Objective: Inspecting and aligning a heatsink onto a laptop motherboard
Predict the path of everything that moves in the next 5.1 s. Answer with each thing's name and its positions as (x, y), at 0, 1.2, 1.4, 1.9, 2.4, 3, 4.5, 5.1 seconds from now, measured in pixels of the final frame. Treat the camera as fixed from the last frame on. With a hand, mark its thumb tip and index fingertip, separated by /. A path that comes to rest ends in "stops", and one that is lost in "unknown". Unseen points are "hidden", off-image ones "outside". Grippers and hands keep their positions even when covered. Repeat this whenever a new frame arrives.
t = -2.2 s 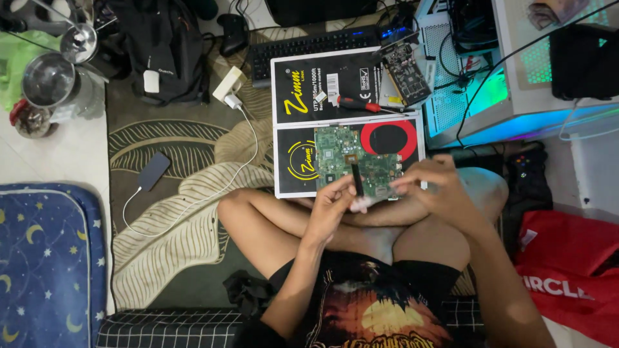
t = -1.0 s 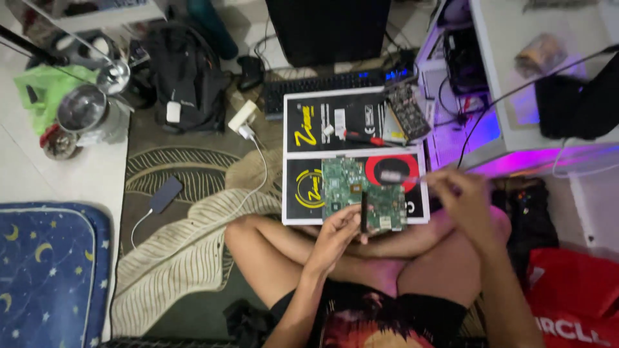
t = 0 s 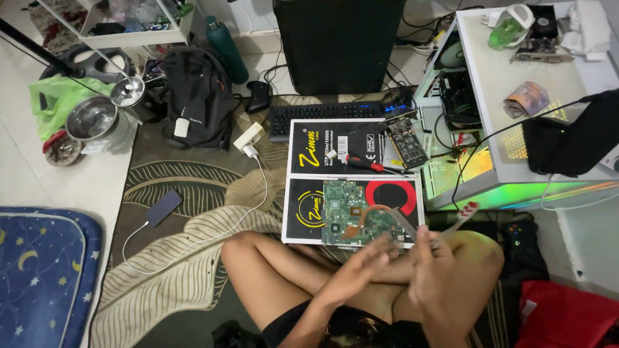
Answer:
copper heatsink with black fins: (392, 215) (368, 232) (374, 237) (377, 234) (377, 236) (373, 229) (375, 234) (376, 235)
toothbrush with red and white bristles: (453, 228) (403, 246) (405, 250) (411, 251) (408, 241) (406, 252) (415, 242) (411, 238)
left hand: (386, 260)/(391, 235) (370, 244)/(373, 239) (373, 250)/(375, 244) (378, 250)/(385, 242) (377, 250)/(381, 243) stops
right hand: (428, 232)/(419, 246) (407, 249)/(392, 254) (415, 248)/(407, 248) (414, 250)/(409, 248) (411, 244)/(406, 241) (411, 247)/(408, 244) (419, 244)/(413, 244) (413, 240)/(413, 249)

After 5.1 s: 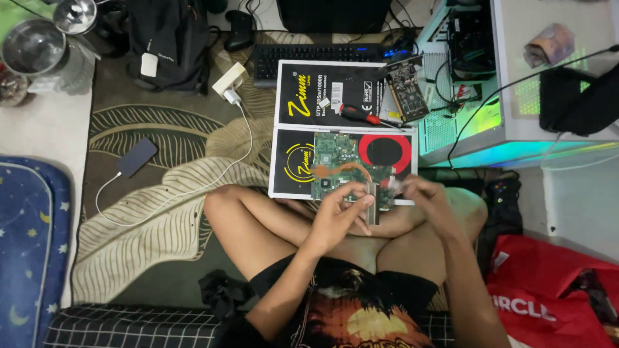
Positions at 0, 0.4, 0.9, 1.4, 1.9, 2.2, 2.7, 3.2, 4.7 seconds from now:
copper heatsink with black fins: (369, 184) (369, 184) (374, 196) (372, 207) (360, 212) (351, 221) (348, 193) (351, 192) (352, 197)
toothbrush with red and white bristles: (403, 187) (407, 181) (405, 191) (395, 186) (382, 189) (379, 189) (364, 210) (390, 182) (414, 166)
left hand: (370, 195)/(370, 189) (369, 199)/(368, 192) (365, 201)/(366, 184) (352, 205)/(360, 207) (334, 202)/(351, 200) (348, 216)/(360, 228) (341, 205)/(338, 210) (345, 206)/(341, 210) (334, 203)/(344, 217)
right hand: (406, 188)/(404, 197) (414, 189)/(419, 215) (388, 196)/(382, 201) (383, 205)/(378, 212) (382, 212)/(380, 218) (383, 204)/(380, 213) (382, 218)/(377, 211) (404, 193)/(399, 189) (428, 182)/(428, 173)

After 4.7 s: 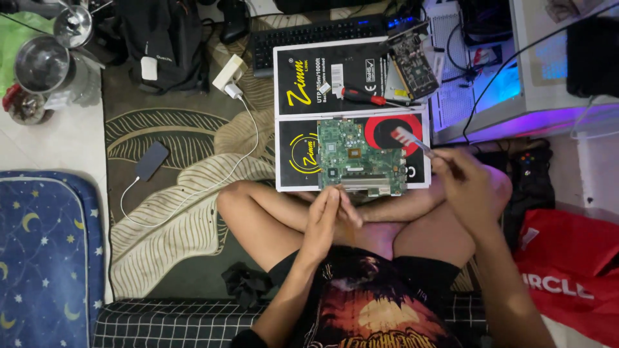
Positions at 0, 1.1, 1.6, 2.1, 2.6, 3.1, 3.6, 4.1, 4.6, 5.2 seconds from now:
copper heatsink with black fins: (354, 185) (368, 187) (363, 183) (362, 194) (370, 186) (359, 193) (359, 195) (360, 196) stops
toothbrush with red and white bristles: (422, 146) (415, 175) (371, 221) (403, 182) (430, 157) (405, 199) (403, 201) (402, 201) (401, 200) (394, 188)
left hand: (335, 192)/(347, 206) (352, 207)/(356, 220) (343, 203)/(350, 218) (343, 206)/(353, 223) (345, 202)/(352, 211) (330, 193)/(346, 204) (330, 194)/(345, 203) (331, 194)/(345, 204) (330, 194)/(346, 204) (337, 196)/(351, 203)
right hand: (437, 164)/(438, 153) (428, 191)/(428, 182) (392, 228)/(381, 221) (428, 202)/(436, 196) (437, 173)/(434, 166) (385, 203)/(395, 185) (387, 204)/(399, 185) (387, 204)/(400, 184) (386, 204)/(402, 185) (369, 205)/(401, 174)

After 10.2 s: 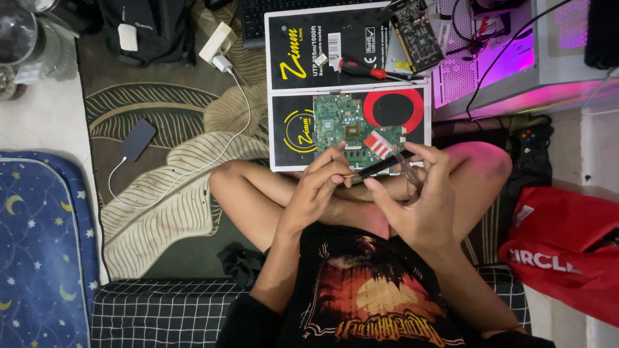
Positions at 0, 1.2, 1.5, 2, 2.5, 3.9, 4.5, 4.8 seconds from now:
left hand: (339, 175)/(353, 182) (341, 174)/(354, 183) (341, 174)/(354, 183) (342, 177)/(353, 181) (346, 169)/(360, 177) (355, 160)/(365, 156) (354, 164)/(363, 161) (362, 167)/(368, 161)
right hand: (372, 183)/(410, 147) (372, 182)/(413, 147) (373, 181)/(409, 148) (373, 186)/(415, 148) (380, 170)/(415, 136) (400, 153)/(390, 148) (410, 147)/(397, 144) (409, 160)/(393, 158)

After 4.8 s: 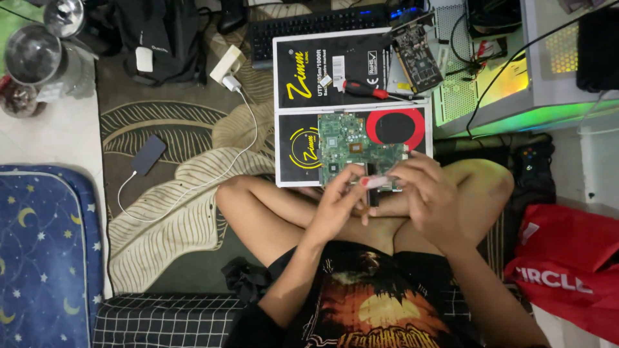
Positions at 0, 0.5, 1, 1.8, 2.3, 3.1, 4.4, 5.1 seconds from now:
copper heatsink with black fins: (369, 189) (359, 184) (367, 173) (360, 168) (364, 166) (366, 167) (380, 182) (374, 173)
toothbrush with red and white bristles: (394, 179) (406, 156) (388, 190) (403, 160) (392, 188) (410, 156) (405, 159) (413, 143)
left hand: (360, 182)/(366, 178) (349, 180)/(357, 179) (360, 172)/(367, 169) (352, 164)/(358, 161) (355, 161)/(358, 159) (360, 165)/(363, 160) (374, 177)/(378, 170) (369, 170)/(372, 165)
right hand: (405, 177)/(389, 174) (415, 156)/(409, 151) (402, 183)/(386, 182) (413, 161)/(400, 157) (402, 181)/(390, 181) (415, 155)/(407, 152) (418, 145)/(405, 150) (424, 141)/(413, 141)

